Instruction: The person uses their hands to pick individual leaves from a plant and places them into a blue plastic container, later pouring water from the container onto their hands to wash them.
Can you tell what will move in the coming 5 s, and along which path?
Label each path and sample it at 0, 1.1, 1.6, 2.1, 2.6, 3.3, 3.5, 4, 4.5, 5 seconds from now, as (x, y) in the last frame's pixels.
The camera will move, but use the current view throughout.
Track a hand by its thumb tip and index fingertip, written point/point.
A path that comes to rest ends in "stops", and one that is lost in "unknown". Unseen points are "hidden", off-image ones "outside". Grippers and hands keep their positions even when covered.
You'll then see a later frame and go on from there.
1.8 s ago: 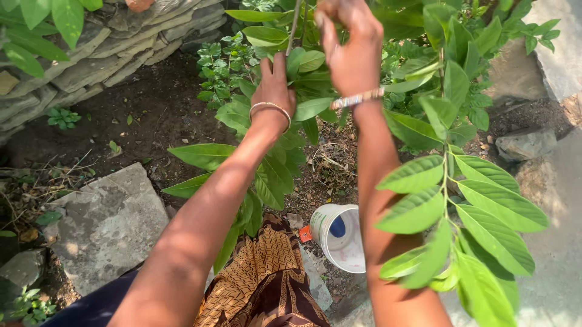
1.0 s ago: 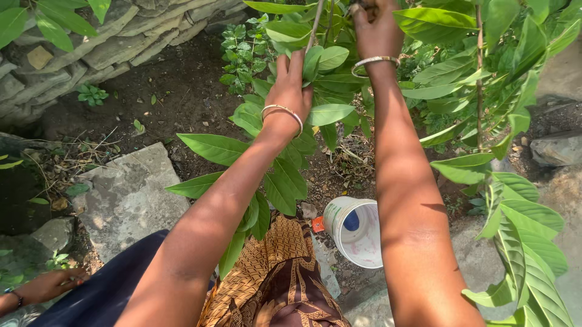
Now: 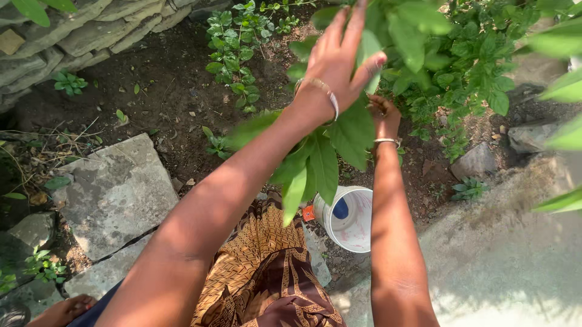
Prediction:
blue plastic mug: (340, 209) (340, 209) (340, 209) (340, 209) (340, 209) (340, 209) (340, 209) (352, 297) hidden hidden
white plastic bucket: (348, 217) (348, 217) (348, 217) (348, 217) (392, 280) (370, 281) (365, 276) (355, 271) (353, 271) (361, 285)
leafy tree branch: (341, 104) (291, 168) (291, 168) hidden hidden hidden hidden hidden hidden hidden
left hand: (377, 62)/(355, 3) outside/(289, 325) outside outside outside (330, 294)/(319, 270) (326, 293)/(321, 270) (317, 296)/(315, 275) (320, 300)/(319, 276) (324, 300)/(321, 277)
right hand: (370, 106)/(372, 96) (324, 205)/(325, 196) (335, 240)/(333, 228) (340, 274)/(342, 267) (340, 292)/(341, 286) (333, 292)/(334, 284) (334, 290)/(335, 278) (329, 288)/(332, 286) (326, 285)/(327, 281) (330, 286)/(331, 282)

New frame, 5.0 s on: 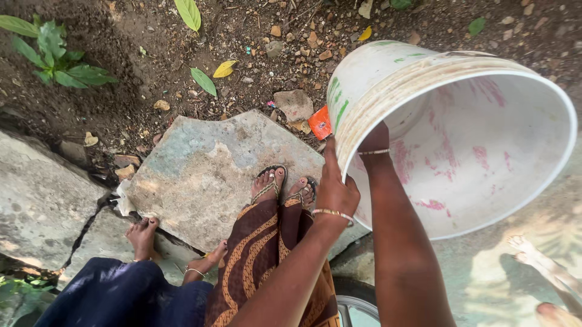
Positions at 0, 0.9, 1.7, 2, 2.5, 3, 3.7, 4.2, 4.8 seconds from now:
white plastic bucket: (447, 138) (374, 139) stops
left hand: (347, 178)/(327, 135) outside outside outside unknown
right hand: (350, 121)/(349, 113) (382, 244)/(377, 246) unknown

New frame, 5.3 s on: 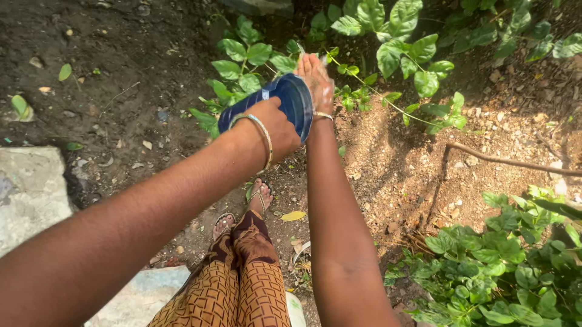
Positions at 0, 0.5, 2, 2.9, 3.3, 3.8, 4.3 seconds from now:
blue plastic mug: (273, 107) (283, 86) (228, 97) (187, 97) (219, 96) (251, 121) (283, 161)
left hand: (277, 147)/(274, 150) (277, 133)/(273, 135) (215, 145)/(217, 144) (178, 145)/(181, 140) (223, 140)/(222, 139) (246, 165)/(243, 164) (276, 201)/(269, 202)
right hand: (320, 62)/(313, 49) (330, 46)/(330, 30) (277, 58)/(284, 35) (215, 63)/(226, 39) (261, 58)/(271, 35) (303, 85)/(313, 65) (335, 127)/(343, 114)

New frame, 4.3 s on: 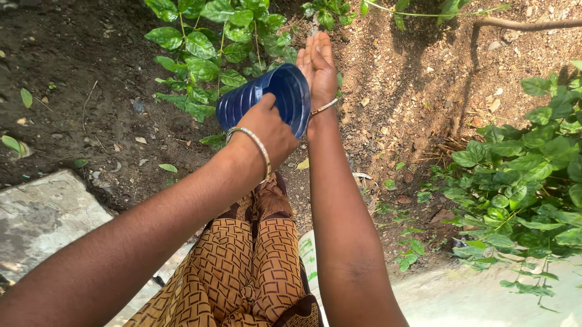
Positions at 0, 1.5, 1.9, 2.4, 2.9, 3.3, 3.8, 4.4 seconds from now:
blue plastic mug: (266, 102) (199, 67) (128, 81) (118, 86) (135, 95) (141, 106) (196, 121) (270, 166)
left hand: (274, 147)/(268, 151) (215, 131)/(209, 123) (155, 131)/(146, 129) (144, 136)/(140, 133) (157, 142)/(154, 141) (166, 154)/(162, 152) (224, 167)/(220, 167) (303, 211)/(307, 195)
right hand: (316, 48)/(321, 30) outside (162, 15)/outside (137, 36)/(132, 10) (159, 51)/(154, 21) (164, 57)/(156, 26) (243, 63)/(245, 33) (322, 128)/(331, 115)

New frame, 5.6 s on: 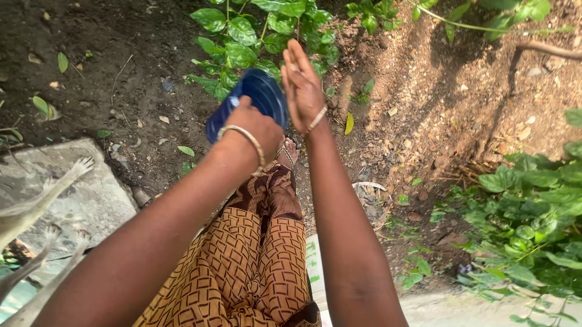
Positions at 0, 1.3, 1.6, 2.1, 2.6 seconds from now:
blue plastic mug: (248, 104) (242, 44) (275, 23) (283, 60) (310, 64)
left hand: (266, 149)/(259, 143) (259, 106)/(256, 95) (266, 91)/(258, 84) (311, 136)/(320, 104) (289, 117)/(291, 114)
right hand: (290, 68)/(295, 41) (285, 5)/outside outside/(308, 1) (346, 25)/(354, 2) (355, 32)/(352, 28)

